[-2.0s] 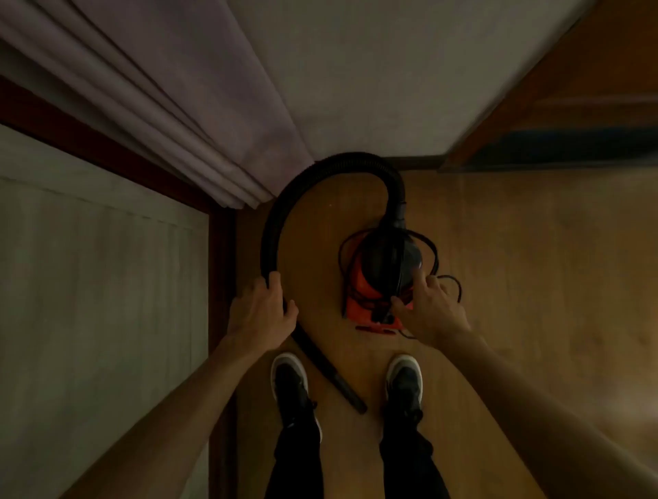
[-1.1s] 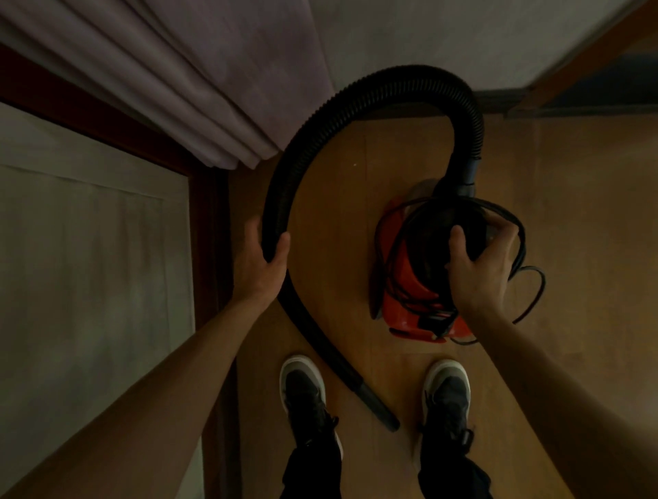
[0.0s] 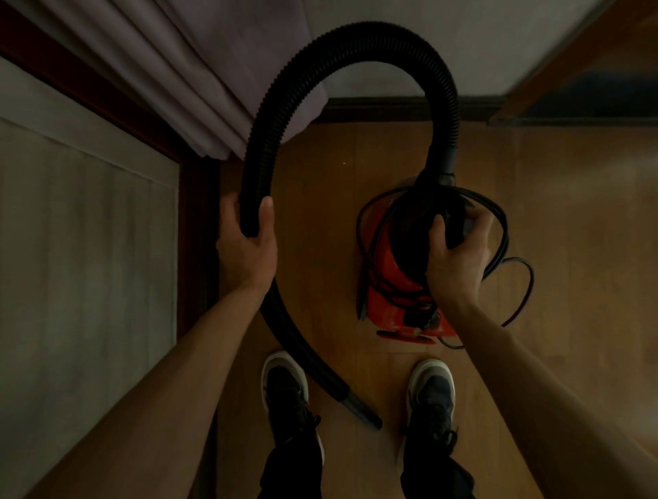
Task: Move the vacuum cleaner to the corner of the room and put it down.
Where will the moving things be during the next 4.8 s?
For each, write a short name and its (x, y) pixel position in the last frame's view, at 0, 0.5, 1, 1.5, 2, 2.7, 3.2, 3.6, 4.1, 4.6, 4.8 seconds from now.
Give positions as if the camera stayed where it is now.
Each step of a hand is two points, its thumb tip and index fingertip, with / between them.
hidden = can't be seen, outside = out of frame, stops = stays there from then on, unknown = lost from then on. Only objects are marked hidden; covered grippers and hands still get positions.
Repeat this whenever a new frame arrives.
red and black vacuum cleaner: (416, 262) (540, 224) hidden hidden hidden hidden hidden hidden hidden hidden hidden
black ribbed vacuum hose: (259, 165) outside hidden hidden hidden hidden hidden hidden hidden hidden hidden
left hand: (267, 195)/(254, 193) (247, 7)/(235, 27) unknown
right hand: (441, 216)/(457, 212) outside unknown

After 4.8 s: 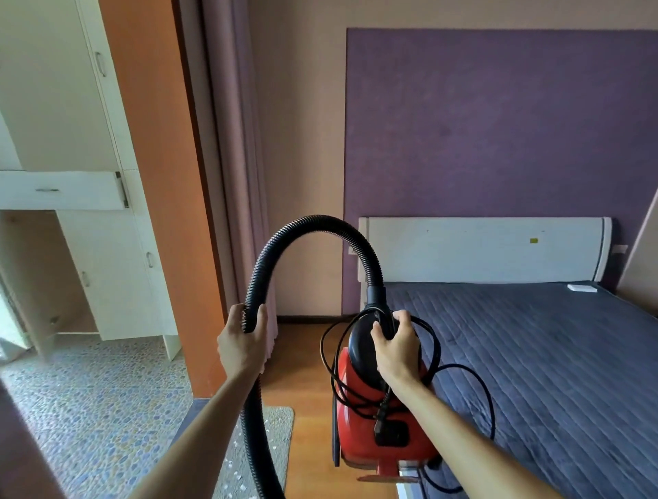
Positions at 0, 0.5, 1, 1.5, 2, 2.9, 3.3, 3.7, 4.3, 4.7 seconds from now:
red and black vacuum cleaner: (382, 393) (369, 332) (352, 292) (339, 267) (341, 255) (338, 236) (337, 229) (332, 224) (314, 228) (309, 235)
black ribbed vacuum hose: (258, 283) (271, 256) (277, 235) (277, 220) (287, 215) (292, 206) (294, 201) (287, 201) (269, 210) (264, 227)
left hand: (260, 307)/(255, 316) (275, 272)/(271, 277) (277, 246)/(275, 251) (278, 229)/(276, 234) (287, 223)/(285, 228) (293, 212)/(291, 217) (296, 207)/(294, 212) (289, 206)/(288, 209) (272, 215)/(273, 219) (269, 231)/(269, 234)
right hand: (376, 322)/(388, 318) (363, 281)/(373, 279) (348, 255)/(354, 254) (338, 235)/(343, 234) (338, 230)/(343, 229) (335, 217)/(338, 216) (334, 212)/(336, 211) (328, 210)/(330, 208) (306, 216)/(308, 215) (298, 226)/(299, 224)

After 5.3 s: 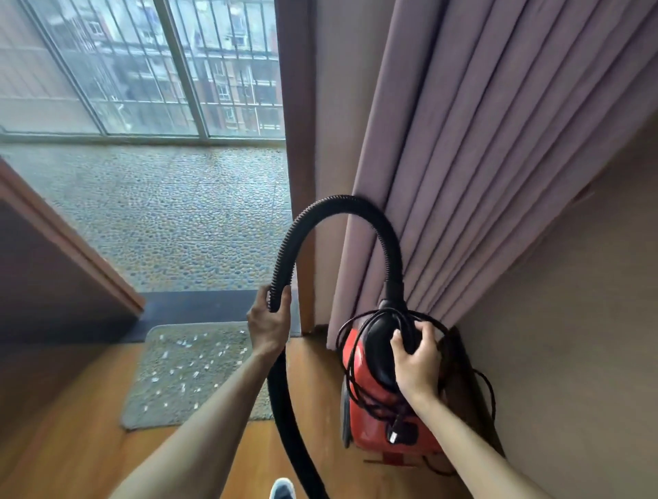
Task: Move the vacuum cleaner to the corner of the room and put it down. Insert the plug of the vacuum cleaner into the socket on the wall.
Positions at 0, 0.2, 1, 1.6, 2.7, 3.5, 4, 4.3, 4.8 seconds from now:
red and black vacuum cleaner: (389, 383) (372, 397) (352, 407) (355, 408) (364, 406) stops
black ribbed vacuum hose: (283, 268) (270, 281) (291, 322) (308, 337) (322, 350) (303, 355) stops
left hand: (287, 286)/(283, 292) (276, 302)/(271, 308) (286, 348)/(281, 350) (297, 351)/(291, 352) (309, 361)/(303, 360) (310, 368)/(297, 353) (329, 330)/(316, 314) (352, 295)/(338, 278) (394, 275)/(381, 247)
right hand: (397, 332)/(407, 331) (377, 347)/(388, 346) (351, 370)/(358, 368) (353, 375)/(360, 374) (363, 380)/(371, 380) (363, 388)/(376, 375) (376, 349)/(388, 326) (399, 312)/(416, 284) (451, 302)/(476, 267)

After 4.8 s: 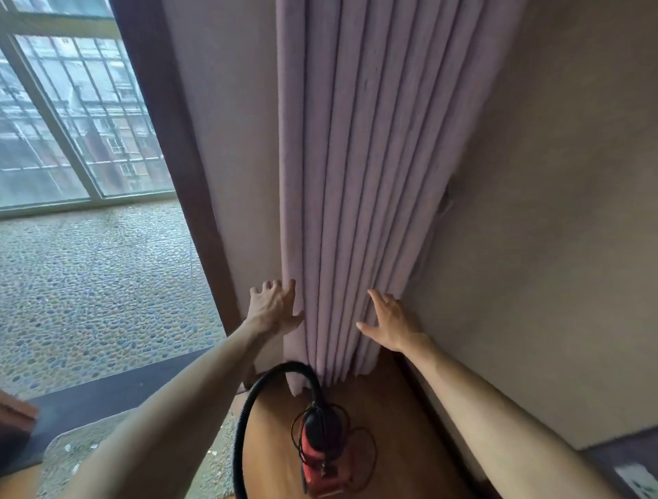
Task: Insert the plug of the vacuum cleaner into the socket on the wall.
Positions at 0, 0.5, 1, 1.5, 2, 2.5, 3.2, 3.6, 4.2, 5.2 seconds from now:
black power plug with cord: (324, 470) (324, 470) (324, 470) (324, 470) (324, 470) (324, 470) (324, 467) (326, 469) (364, 460) (520, 463)
left hand: (305, 311)/(290, 287) (307, 306)/(305, 281) (312, 336)/(319, 310) (317, 377)/(325, 352) (305, 407)/(316, 385) (298, 414)/(314, 396) (309, 417)/(318, 408) (313, 411)/(320, 408) (311, 417)/(316, 417) (407, 477)/(416, 476)
right hand: (356, 322)/(371, 286) (356, 328)/(382, 299) (351, 378)/(385, 359) (359, 430)/(393, 416) (334, 476)/(363, 465) (303, 477)/(327, 477) (327, 455)/(319, 454) (329, 457)/(324, 452) (354, 454)/(356, 449) (511, 456)/(503, 456)

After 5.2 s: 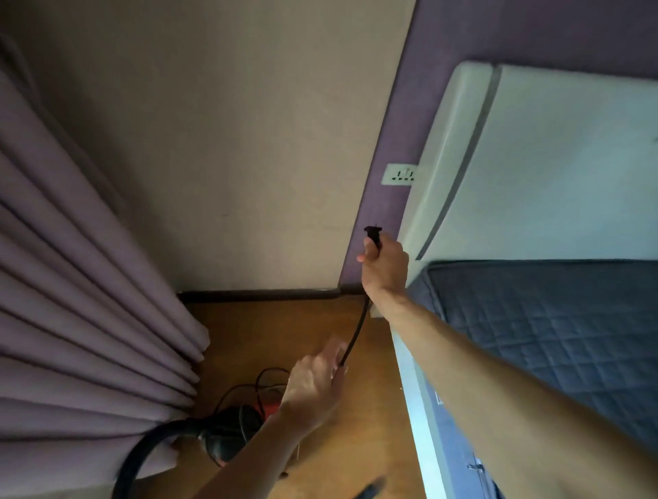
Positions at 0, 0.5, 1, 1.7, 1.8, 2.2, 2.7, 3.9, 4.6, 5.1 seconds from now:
black power plug with cord: (373, 235) (414, 166) (423, 147) (402, 169) (396, 176) (394, 191) (394, 193) (396, 189) hidden hidden
left hand: (349, 358)/(349, 346) (380, 318)/(374, 321) (371, 283)/(362, 286) (399, 249)/(395, 251) (396, 253)/(394, 253) (395, 262)/(393, 260) (390, 262)/(389, 261) (391, 254)/(390, 253) (368, 183)/(337, 159) (313, 121)/(267, 79)
right hand: (371, 236)/(365, 245) (411, 165)/(411, 173) (422, 148)/(427, 147) (405, 166)/(406, 169) (400, 173)/(400, 175) (399, 189)/(399, 189) (398, 192)/(399, 191) (398, 190)/(401, 187) (392, 159)/(388, 134) (399, 104)/(388, 61)

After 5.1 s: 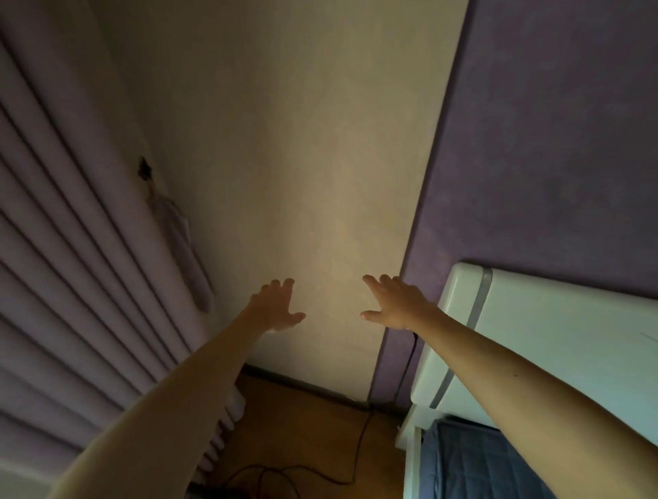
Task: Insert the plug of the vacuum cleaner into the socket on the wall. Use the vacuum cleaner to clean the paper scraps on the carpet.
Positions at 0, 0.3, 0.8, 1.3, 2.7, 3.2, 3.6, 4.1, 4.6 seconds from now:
left hand: (305, 312)/(289, 278) (248, 334)/(233, 291) (157, 454)/(165, 390) outside/(174, 489) outside outside outside outside outside
right hand: (361, 314)/(367, 278) (328, 334)/(338, 287) (294, 477)/(314, 400) outside outside outside outside outside outside

